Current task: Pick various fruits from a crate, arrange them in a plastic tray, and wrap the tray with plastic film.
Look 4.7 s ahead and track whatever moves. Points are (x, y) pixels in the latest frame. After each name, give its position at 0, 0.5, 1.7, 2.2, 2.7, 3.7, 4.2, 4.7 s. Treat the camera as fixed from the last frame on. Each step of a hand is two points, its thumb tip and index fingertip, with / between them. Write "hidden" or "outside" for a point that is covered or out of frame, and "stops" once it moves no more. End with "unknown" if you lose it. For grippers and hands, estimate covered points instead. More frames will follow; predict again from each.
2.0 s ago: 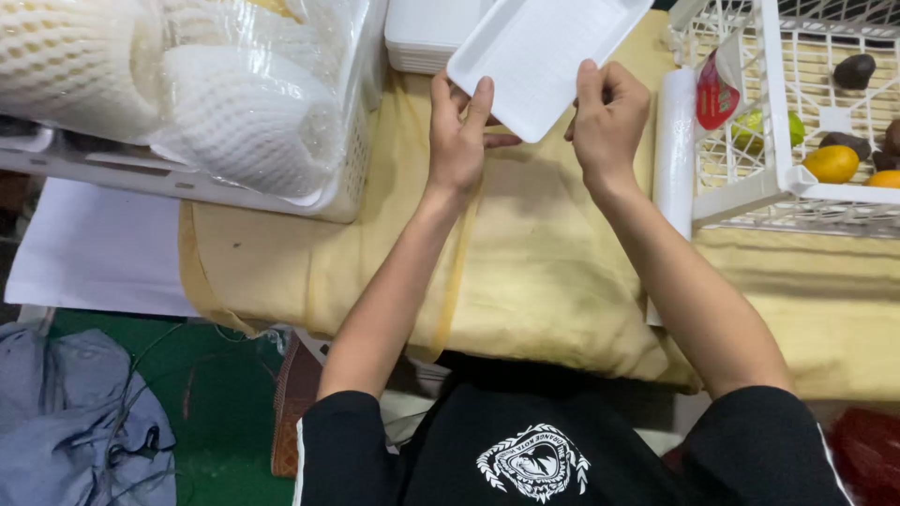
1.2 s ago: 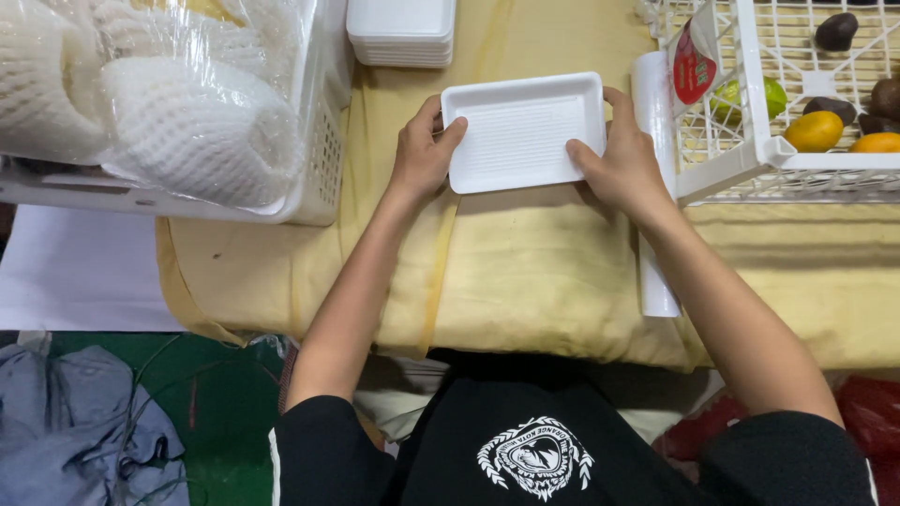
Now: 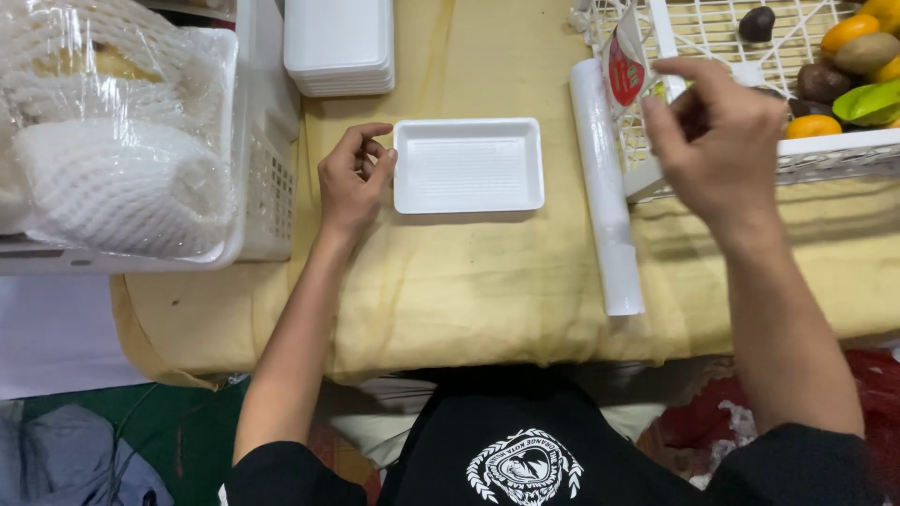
green starfruit: hidden hidden (735, 35) (508, 104) (418, 140) (407, 159) (419, 156) (422, 155)
left hand: (390, 155)/(388, 133) (477, 212)/(481, 194) (485, 203)/(489, 159) (441, 140)/(449, 115) (408, 146)/(407, 126) (393, 168)/(397, 152) (433, 158)/(439, 134) (434, 165)/(438, 149)
right hand: (652, 98)/(655, 70) (892, 32)/(863, 51) (749, 15)/(767, 8) (515, 80)/(515, 53) (445, 127)/(423, 106) (425, 151)/(414, 128) (660, 33)/(657, 35) (854, 79)/(869, 26)

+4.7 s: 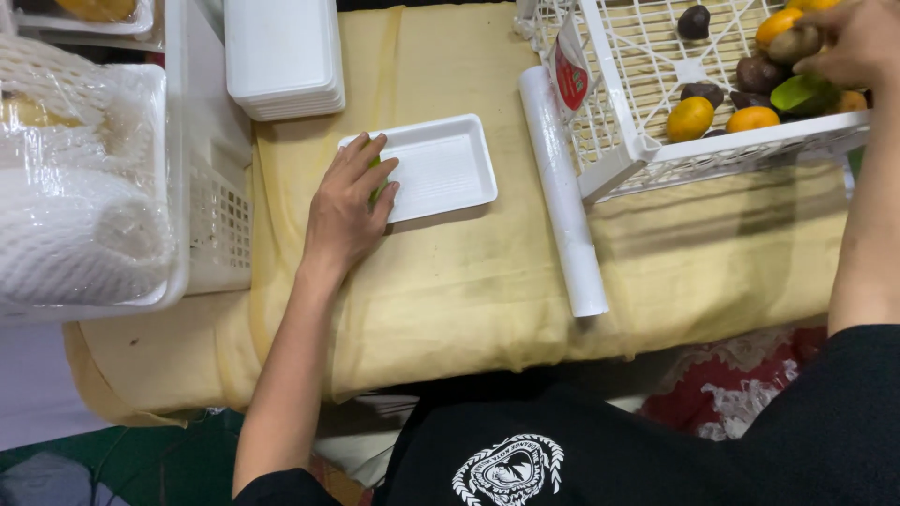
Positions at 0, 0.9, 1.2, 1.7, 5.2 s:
green starfruit: (374, 176) (359, 165) stops
brown kiwi: (795, 44) (616, 87) (455, 126) (398, 191) (407, 187)
left hand: (391, 182)/(393, 167) (400, 156)/(407, 131) (397, 162)/(399, 140) (382, 195)/(384, 175) (405, 199)/(404, 177)
right hand: (794, 67)/(803, 17) (754, 77)/(688, 21) (472, 139)/(457, 89) (404, 211)/(411, 167) outside

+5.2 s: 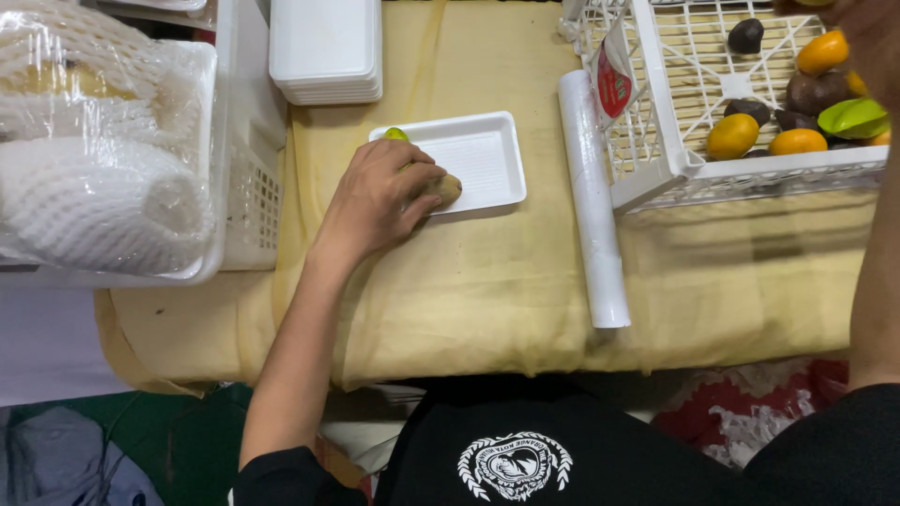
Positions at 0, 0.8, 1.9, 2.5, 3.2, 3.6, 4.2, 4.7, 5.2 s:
brown kiwi: (442, 187) (433, 204) stops
large round orange: hidden (442, 126) (432, 152) stops
dark brown snake fruit: (816, 93) (816, 93) (816, 93) (816, 93) (800, 103) (809, 94) (681, 72) (489, 136) (484, 157)
left hand: (438, 198)/(439, 176) (439, 153)/(424, 101) (426, 175)/(422, 130) (429, 173)/(424, 131) (429, 175)/(416, 136) (428, 174)/(417, 131) (485, 128)/(490, 79) (480, 142)/(487, 118) (472, 154)/(476, 131)
right hand: outside (446, 147)/(454, 92) (632, 34)/(639, 11) unknown

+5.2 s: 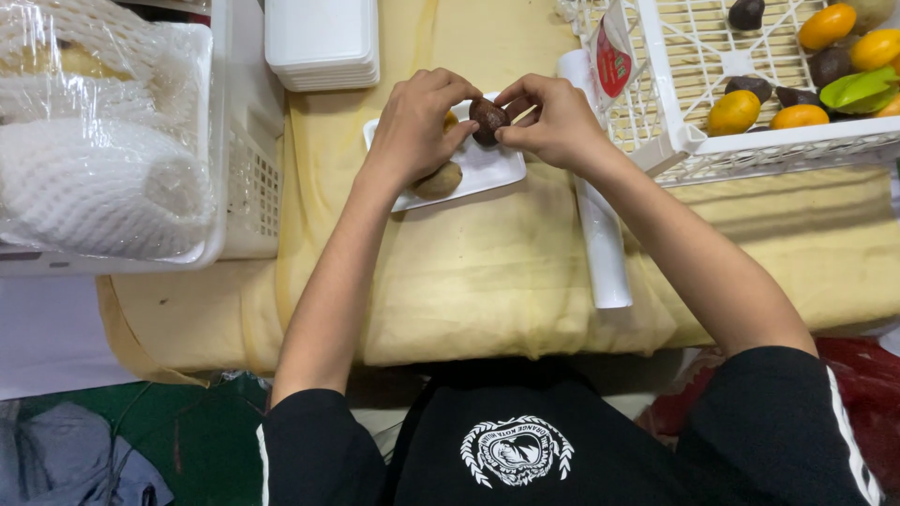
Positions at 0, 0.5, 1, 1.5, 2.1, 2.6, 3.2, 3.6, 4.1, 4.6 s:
dark brown snake fruit: (488, 121) (483, 165) (487, 165) (496, 149) (490, 143) (484, 159) (473, 182) stops
small oval orange fruit: (827, 27) (827, 27) (827, 27) (827, 27) (797, 19) outside (493, 107) (480, 124) (470, 136) (470, 136)
left hand: (474, 126)/(478, 101) (469, 141)/(473, 137) (479, 168)/(486, 153) (488, 187)/(503, 140) (486, 179)/(502, 128) (484, 171)/(498, 121) (465, 123)/(476, 89) (465, 137)/(478, 105) (482, 192)/(466, 88) (466, 207)/(457, 94)
right hand: (504, 136)/(498, 111) (518, 167)/(483, 153) (518, 161)/(477, 110) unknown

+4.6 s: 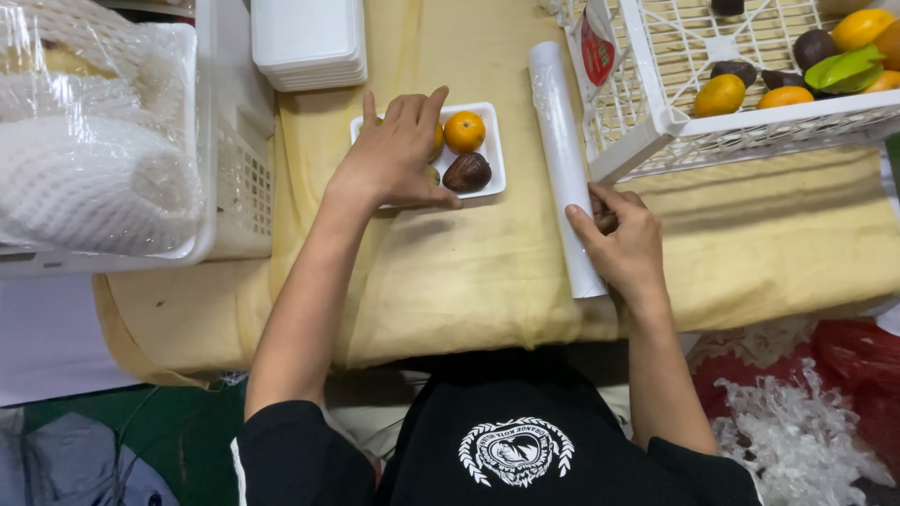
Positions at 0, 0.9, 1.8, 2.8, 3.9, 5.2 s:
roll of plastic film: (567, 169) (557, 134) (534, 78) (535, 116) (532, 114) (513, 116)
left hand: (457, 204)/(444, 92) (518, 48)/(511, 61) outside/(439, 20) (524, 115)/(500, 77) (529, 148)/(499, 70) (541, 159)/(500, 77)
right hand: (575, 210)/(588, 187) (562, 210)/(582, 174) (526, 158)/(556, 84) (550, 120)/(513, 111) (551, 110)/(512, 104) (535, 116)/(500, 84)

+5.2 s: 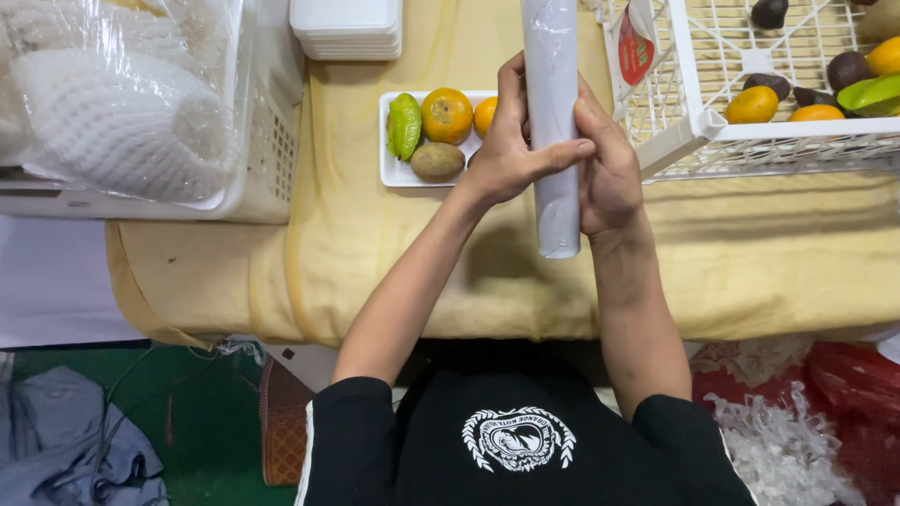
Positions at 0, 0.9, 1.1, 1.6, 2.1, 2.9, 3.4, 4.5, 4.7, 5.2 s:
roll of plastic film: (553, 101) (573, 104) (562, 103) (564, 103) (573, 100) (561, 88) (568, 82) stops
left hand: (581, 146)/(546, 59) (560, 168)/(565, 85) (575, 182)/(558, 89) (562, 189)/(559, 89) (559, 200)/(561, 84) (578, 214)/(538, 77) (577, 220)/(543, 71) (557, 64)/(558, 61) (551, 55)/(552, 55) (533, 36)/(533, 48)
right hand: (581, 101)/(547, 65) (604, 89)/(568, 70) (588, 98)/(557, 61) (593, 94)/(560, 67) (603, 86)/(572, 68) (589, 80)/(575, 27) (595, 74)/(582, 25) (578, 86)/(589, 36) (569, 90)/(585, 34) (564, 95)/(599, 38)

